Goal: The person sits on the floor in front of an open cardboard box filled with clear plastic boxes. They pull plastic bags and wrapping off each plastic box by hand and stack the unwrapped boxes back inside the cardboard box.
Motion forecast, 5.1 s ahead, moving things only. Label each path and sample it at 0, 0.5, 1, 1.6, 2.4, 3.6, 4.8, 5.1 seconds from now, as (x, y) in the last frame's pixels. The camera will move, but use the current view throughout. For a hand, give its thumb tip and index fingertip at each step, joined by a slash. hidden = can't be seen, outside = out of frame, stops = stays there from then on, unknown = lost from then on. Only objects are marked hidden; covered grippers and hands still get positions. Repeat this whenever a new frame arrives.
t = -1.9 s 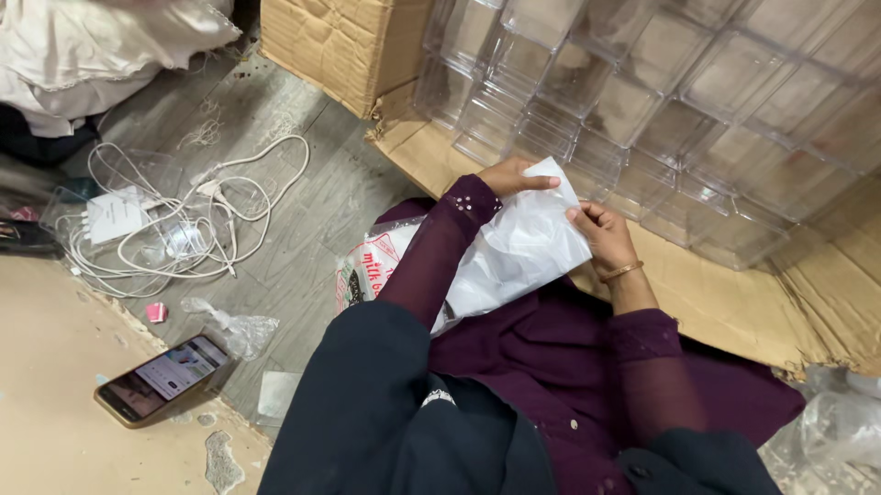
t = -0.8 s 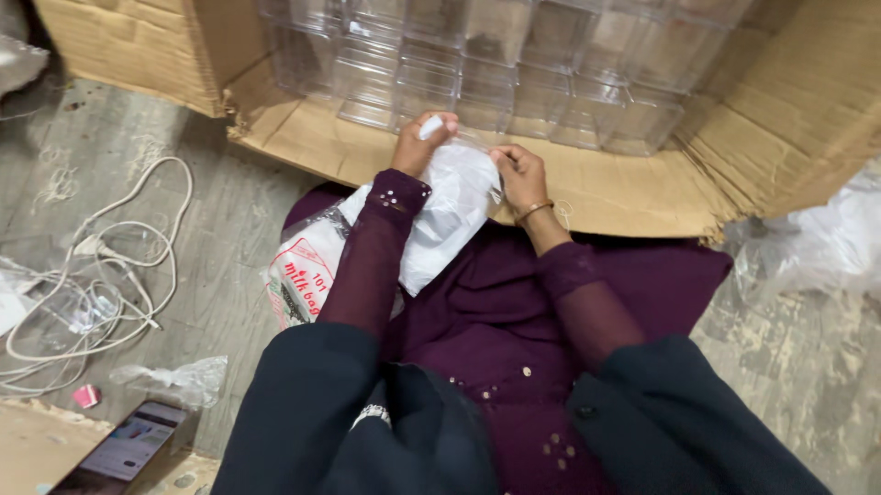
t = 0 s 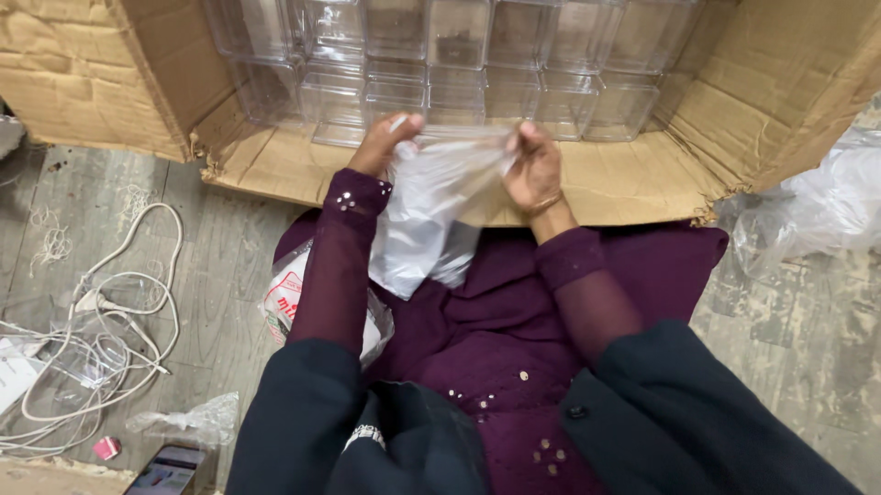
bunch of white plastic bags: (413, 231) (431, 208) (437, 228) (440, 222) (493, 215) (471, 201) (439, 195) (445, 218)
thin clear plastic bag: (457, 179) (467, 152) (487, 168) (478, 211) outside hidden hidden hidden
thin clear plastic bag: hidden hidden hidden hidden hidden (475, 162) (481, 160) (479, 136)
left hand: (416, 118)/(418, 127) (431, 104)/(433, 90) (462, 142)/(457, 143) (518, 113)/(511, 115) (504, 146)/(510, 136) (452, 112)/(457, 120) (444, 90)/(450, 91) (448, 124)/(441, 119)
right hand: (527, 129)/(523, 137) (505, 115)/(484, 88) (516, 141)/(511, 144) (543, 161)/(514, 166) outside (515, 111)/(506, 122) (507, 93)/(501, 86) (509, 100)/(495, 111)

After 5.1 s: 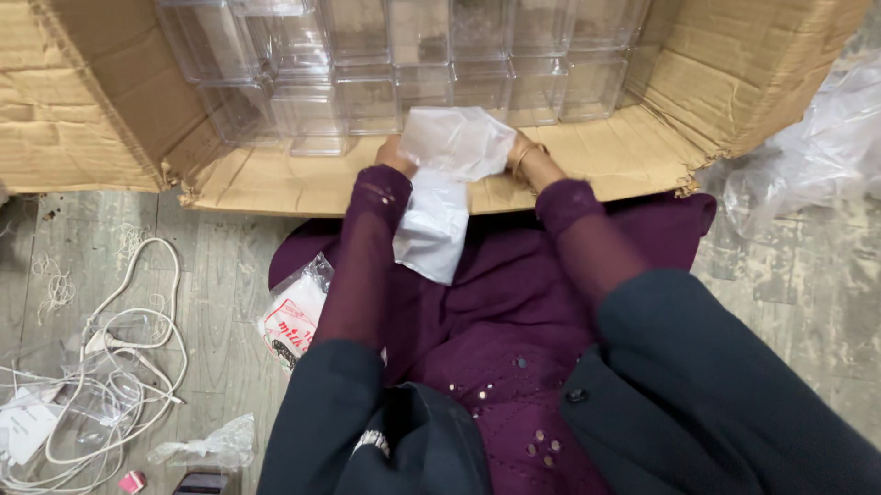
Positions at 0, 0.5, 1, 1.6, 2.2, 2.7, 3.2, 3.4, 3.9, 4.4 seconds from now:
bunch of white plastic bags: (432, 227) (431, 229) (346, 206) (339, 203) (321, 195) (338, 202) (302, 146) (294, 139) (338, 208) (379, 214)
thin clear plastic bag: (457, 142) (525, 199) (734, 237) (766, 181) (733, 193) stops
clear plastic box: hidden hidden hidden hidden hidden hidden hidden (237, 75) (342, 114) (473, 150)
left hand: (423, 136)/(416, 132) (445, 144)/(446, 136) (293, 125)/(226, 116) (269, 127)/(219, 113) (258, 134)/(237, 120) (296, 111)/(293, 98) (200, 40)/(186, 43) (189, 40)/(192, 55) (318, 132)/(314, 120) (361, 119)/(369, 99)
right hand: (477, 105)/(466, 118) (540, 159)/(521, 163) (821, 259)/(781, 243) (832, 165)/(827, 158) (394, 125)/(388, 79) (426, 109)/(428, 57) outside outside (495, 114)/(509, 76) (479, 157)/(483, 107)

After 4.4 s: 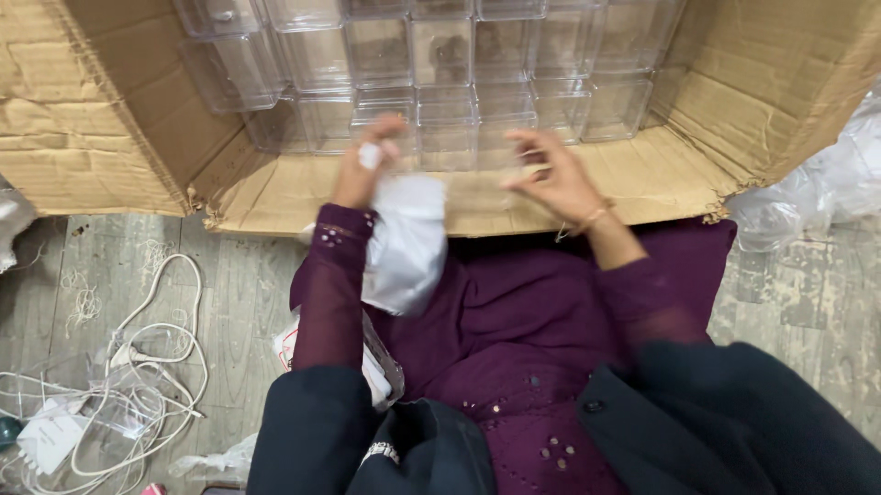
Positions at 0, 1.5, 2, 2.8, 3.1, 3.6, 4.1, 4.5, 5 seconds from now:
bunch of white plastic bags: (405, 241) (353, 186) (360, 186) (322, 177) (380, 230) (454, 297) (460, 303) stops
clear plastic box: hidden hidden hidden hidden (377, 160) (449, 201) (473, 216) (477, 220) (492, 224)
left hand: (388, 146)/(397, 125) (311, 152)/(292, 147) (315, 154)/(293, 147) (268, 102)/(249, 97) (360, 165)/(355, 148) (434, 226)/(435, 221) (466, 240)/(460, 235) (466, 256)/(450, 180) (487, 276)/(471, 165)

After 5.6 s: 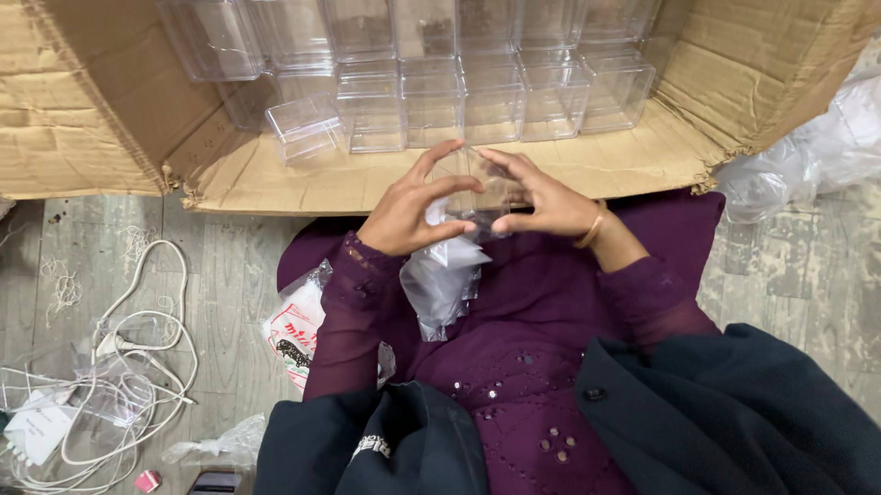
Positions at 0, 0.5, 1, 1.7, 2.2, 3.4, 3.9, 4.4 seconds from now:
bunch of white plastic bags: (443, 272) (316, 241) (308, 205) (275, 152) (422, 222) (360, 237) stops
clear plastic box: (482, 182) (483, 144) (350, 107) (359, 116) hidden hidden hidden hidden
clear plastic box: (306, 131) (303, 128) (257, 115) hidden hidden hidden hidden hidden
clear plastic box: hidden hidden hidden hidden (365, 118) (302, 149) stops
left hand: (474, 234)/(481, 184) (295, 143)/(256, 113) (260, 112)/(250, 114) (236, 31)/outside (402, 151)/(353, 93) (280, 158)/(260, 133) stops
right hand: (496, 224)/(484, 151) (508, 159)/(509, 109) (356, 111)/(350, 71) (380, 97)/(374, 82) outside (447, 50)/(461, 14) unknown

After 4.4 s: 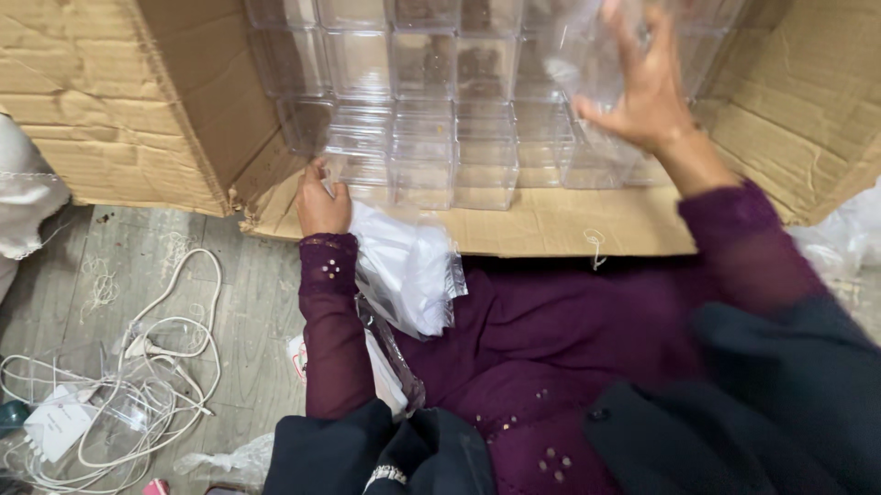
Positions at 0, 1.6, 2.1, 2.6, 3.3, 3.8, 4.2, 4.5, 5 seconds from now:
clear plastic box: hidden hidden (611, 2) (726, 159) (711, 193) (701, 200) (696, 199) (692, 198) (689, 182)

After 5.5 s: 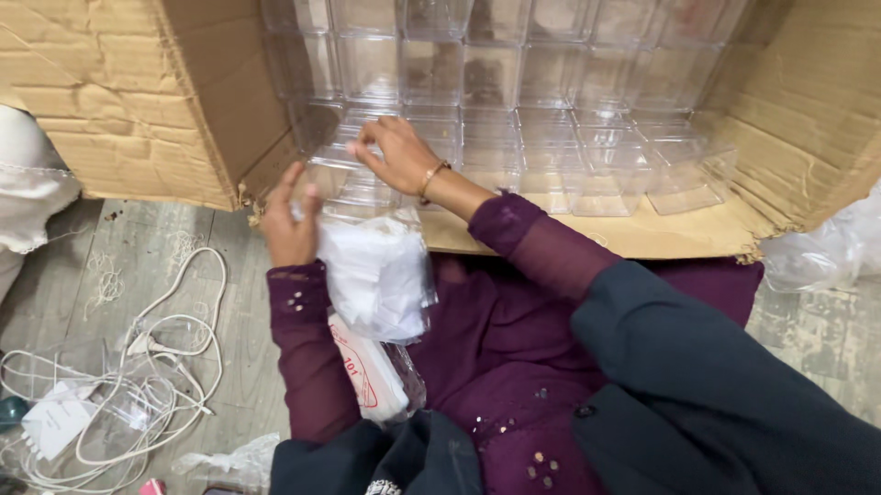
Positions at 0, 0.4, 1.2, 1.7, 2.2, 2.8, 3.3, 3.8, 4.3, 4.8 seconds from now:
bunch of white plastic bags: (376, 275) (376, 274) (374, 279) (375, 278) (378, 270) (440, 288) (466, 295) (466, 308) (461, 297) (463, 294)
clear plastic box: hidden hidden hidden hidden (755, 55) (751, 66) (699, 139) (508, 225) (487, 198) (483, 201)
left hand: (317, 189)/(297, 167) (335, 191)/(308, 172) (346, 199)/(326, 181) (354, 198)/(329, 176) (355, 192)/(332, 172) (416, 207)/(412, 182) (471, 198)/(470, 180) (467, 190)/(509, 198) (416, 178)/(486, 172) (425, 169)/(492, 177)
right hand: (355, 148)/(369, 144) (595, 126)/(598, 117) (698, 184)/(726, 157) (735, 72)/(761, 71) (723, 48)/(746, 33) (723, 41)/(754, 28) (743, 135)/(751, 115) (531, 217)/(533, 189) (495, 153)/(482, 154) (513, 86)/(518, 73)

